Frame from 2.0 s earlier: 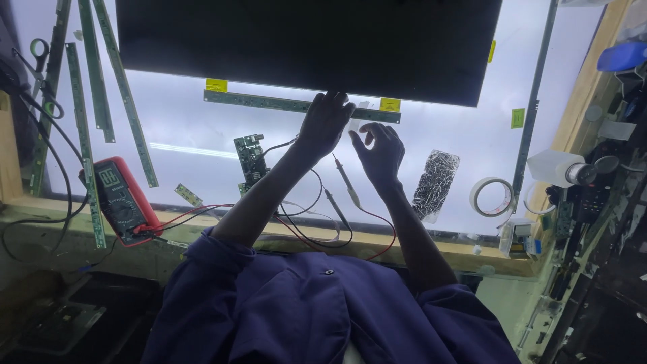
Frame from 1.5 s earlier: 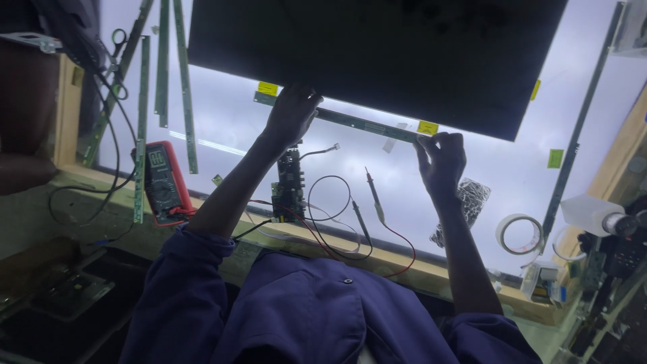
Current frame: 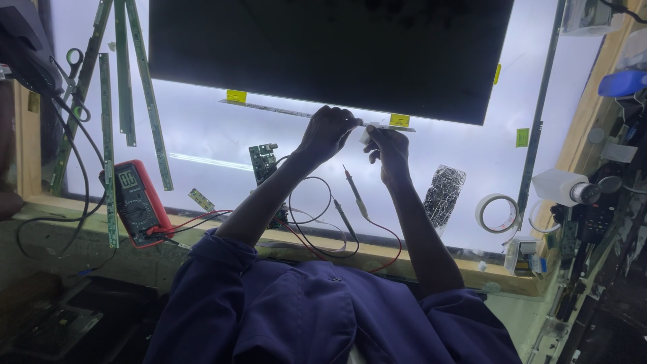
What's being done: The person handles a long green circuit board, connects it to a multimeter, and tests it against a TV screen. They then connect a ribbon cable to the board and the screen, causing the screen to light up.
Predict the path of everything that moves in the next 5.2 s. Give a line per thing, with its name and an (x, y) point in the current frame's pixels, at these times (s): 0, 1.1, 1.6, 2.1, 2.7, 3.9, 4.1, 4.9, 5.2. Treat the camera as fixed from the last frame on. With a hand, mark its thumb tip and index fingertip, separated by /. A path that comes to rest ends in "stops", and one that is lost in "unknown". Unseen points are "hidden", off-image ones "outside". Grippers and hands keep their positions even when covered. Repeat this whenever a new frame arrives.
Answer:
long green circuit board with yellow tabs: (316, 115) (319, 117) (324, 99) (321, 84) (316, 86) (318, 85) (317, 83) (313, 90) (313, 90)
small white flat strip: (368, 133) (391, 168) (397, 170) (395, 174) (439, 176) (403, 170) (397, 175) (382, 186) (382, 186)
left hand: (353, 124)/(359, 124) (350, 126)/(357, 123) (351, 100)/(366, 92) (358, 92)/(367, 73) (346, 102)/(352, 77) (244, 119)/(240, 90) (227, 99)/(222, 71) (225, 120)/(233, 103) (226, 121)/(233, 105)
right hand: (367, 124)/(367, 134) (389, 168)/(385, 157) (394, 170)/(389, 159) (393, 174)/(388, 163) (435, 173)/(447, 147) (403, 167)/(406, 140) (394, 175)/(397, 146) (385, 184)/(381, 155) (386, 182)/(382, 157)

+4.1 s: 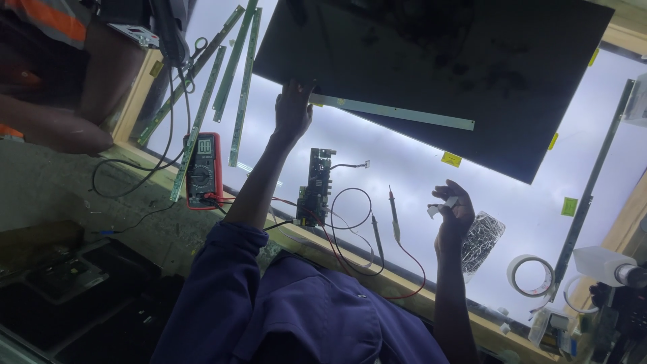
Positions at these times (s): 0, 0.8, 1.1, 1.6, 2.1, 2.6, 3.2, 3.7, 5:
small white flat strip: (443, 206) (426, 213) (426, 213) (423, 209) (422, 210) (416, 209) (416, 211) (416, 211) (466, 180)
left hand: (308, 106)/(312, 83) (302, 122)/(312, 110) (302, 123)/(312, 112) (267, 117)/(258, 97) (260, 111)/(244, 93) (297, 121)/(307, 97) (293, 118)/(306, 100) (292, 119)/(306, 100) (307, 134)/(298, 105)
right hand: (440, 206)/(449, 181) (429, 212)/(433, 185) (430, 211)/(433, 187) (431, 204)/(431, 188) (428, 204)/(428, 189) (422, 204)/(421, 189) (422, 207)/(419, 193) (422, 208)/(420, 193) (477, 176)/(487, 160)

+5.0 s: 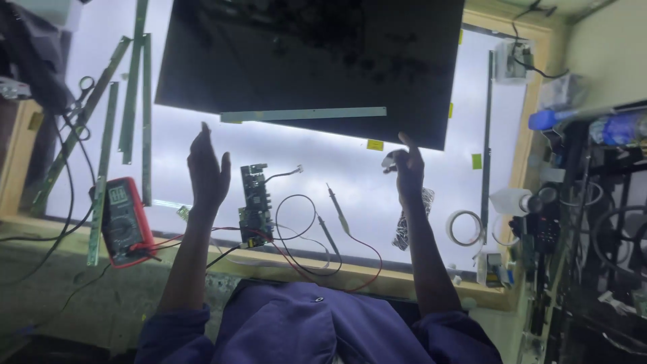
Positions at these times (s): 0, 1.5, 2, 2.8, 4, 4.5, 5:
long green circuit board with yellow tabs: (303, 114) (303, 114) (303, 114) (305, 114) (305, 143) stops
small white flat strip: (390, 160) (297, 277) (257, 305) (247, 294) (246, 295) (246, 293) (249, 289)
left hand: (232, 152)/(213, 125) (290, 282)/(291, 280) (242, 300)/(251, 302) (235, 291)/(241, 284) (236, 291)/(242, 290) (236, 290)/(241, 287) (243, 290)/(237, 286)
right hand: (398, 154)/(402, 139) (305, 259)/(291, 261) (320, 178)/(317, 159) (331, 116)/(330, 104) (334, 160)/(327, 152) (333, 167)/(327, 158) (269, 279)/(258, 271)

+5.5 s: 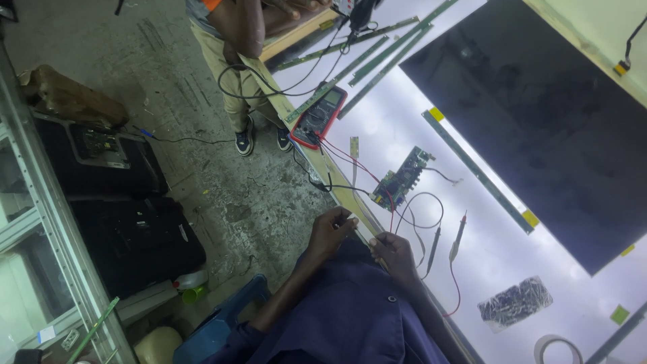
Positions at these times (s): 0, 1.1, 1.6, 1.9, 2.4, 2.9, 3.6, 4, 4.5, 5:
short wire cable with white connector: (443, 175) (443, 175) (443, 175) (443, 175) (456, 176) (455, 161) (457, 155) stops
left hand: (356, 220)/(353, 217) (361, 218)/(350, 217) (360, 214)/(348, 217) (354, 208)/(347, 215) (446, 183)/(454, 174) (457, 168)/(456, 161) (455, 159)/(456, 157) (455, 159)/(454, 158) (457, 155)/(451, 158) (459, 153)/(452, 156)
right hand: (373, 239)/(371, 240) (374, 237)/(376, 245) (372, 245)/(375, 235) (386, 254)/(384, 245) (462, 188)/(467, 185) (467, 164)/(467, 164) (466, 161)/(465, 161) (470, 157)/(470, 156) (473, 156)/(479, 149) (476, 152)/(479, 148)

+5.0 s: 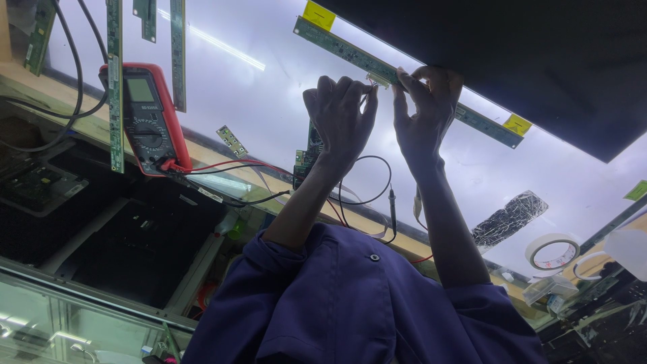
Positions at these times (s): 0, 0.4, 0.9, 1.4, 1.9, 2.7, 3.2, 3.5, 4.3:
left hand: (372, 85)/(365, 93) (373, 85)/(367, 93) (372, 82)/(365, 90) (373, 80)/(384, 72) (376, 80)/(382, 73) (362, 78)/(371, 63) (363, 73)/(367, 66) (368, 75)/(371, 67) (366, 79)/(369, 68)
right hand: (398, 78)/(399, 72) (397, 77)/(399, 72) (398, 78)/(398, 73) (397, 76)/(399, 75) (396, 80)/(397, 74) (391, 82)/(394, 89) (386, 84)/(392, 88) (389, 81)/(396, 86) (387, 84)/(388, 90)

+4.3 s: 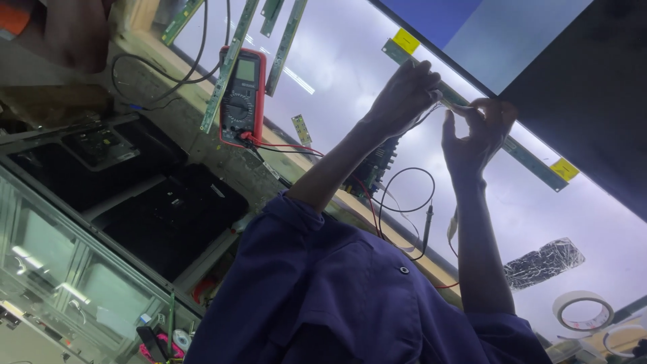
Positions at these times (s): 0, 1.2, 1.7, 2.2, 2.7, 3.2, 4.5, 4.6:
left hand: (431, 102)/(437, 92) (307, 163)/(309, 145) (311, 163)/(312, 146) (307, 166)/(310, 148) (305, 170)/(310, 151) (308, 169)/(312, 151) stops
right hand: (453, 105)/(454, 109) (453, 114)/(455, 113) (453, 114)/(456, 112) (453, 115)/(453, 112) (454, 115)/(455, 113) stops

